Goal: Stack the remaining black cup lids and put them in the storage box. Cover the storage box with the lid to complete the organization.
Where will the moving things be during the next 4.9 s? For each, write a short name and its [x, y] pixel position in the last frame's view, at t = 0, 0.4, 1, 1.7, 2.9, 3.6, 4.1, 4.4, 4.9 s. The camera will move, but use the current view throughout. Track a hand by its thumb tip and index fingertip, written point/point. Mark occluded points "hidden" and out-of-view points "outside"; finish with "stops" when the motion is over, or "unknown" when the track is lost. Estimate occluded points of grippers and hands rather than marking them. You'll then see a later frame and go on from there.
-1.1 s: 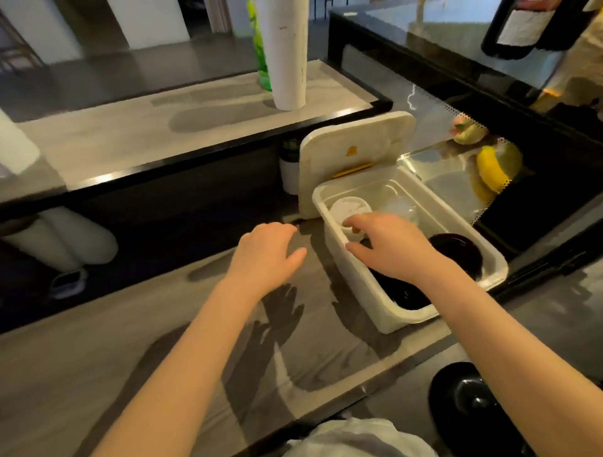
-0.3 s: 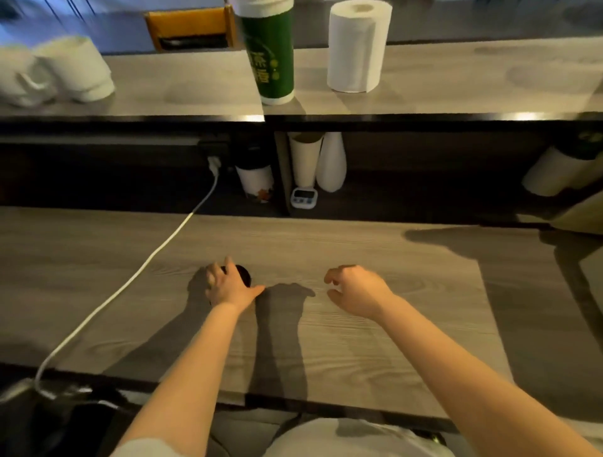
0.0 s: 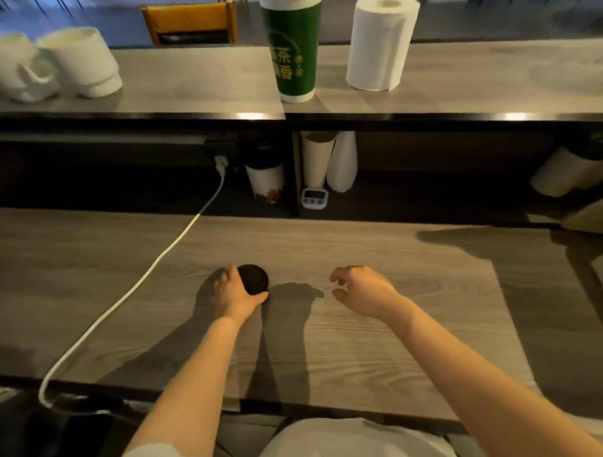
black cup lid: [251, 279] [341, 246] [593, 267] outside outside stops
white storage box lid: [590, 218] [590, 218] [590, 218] [590, 218] [590, 218] outside outside outside outside
left hand: [268, 291]/[230, 264] [351, 273]/[328, 206] [556, 286]/[560, 230] outside outside outside outside outside outside
right hand: [333, 287]/[329, 275] [348, 244]/[349, 232] outside outside outside outside outside outside outside

